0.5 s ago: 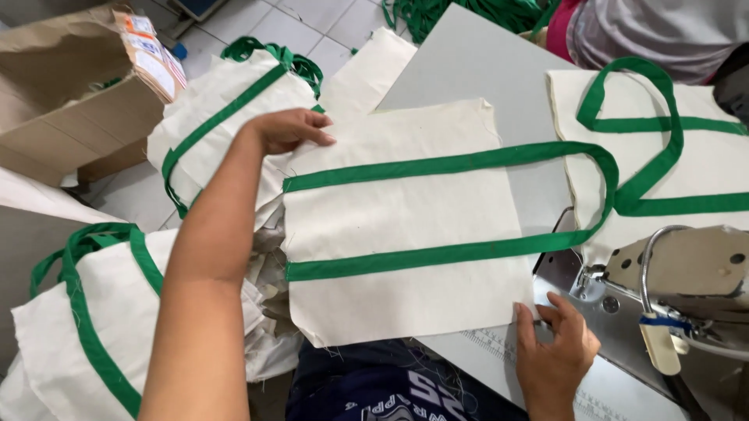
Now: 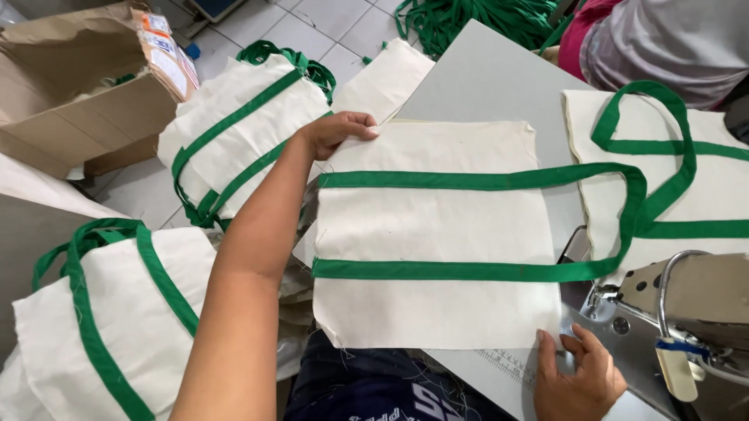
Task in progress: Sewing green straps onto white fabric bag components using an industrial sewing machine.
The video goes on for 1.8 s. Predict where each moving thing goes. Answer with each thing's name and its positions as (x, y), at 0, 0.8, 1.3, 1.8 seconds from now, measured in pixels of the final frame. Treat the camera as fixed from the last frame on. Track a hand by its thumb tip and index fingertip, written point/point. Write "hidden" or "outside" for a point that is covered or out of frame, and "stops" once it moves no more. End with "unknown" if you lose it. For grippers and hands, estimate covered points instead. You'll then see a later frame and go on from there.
white fabric panel with green strap: (435, 232) (437, 219) (443, 208) (435, 203)
left hand: (376, 134)/(371, 133) (382, 115)/(378, 111) (394, 105)/(393, 106) (394, 106)/(392, 108)
right hand: (544, 331)/(575, 330) (542, 325)/(575, 320) (539, 322)/(574, 320) (547, 322)/(582, 315)

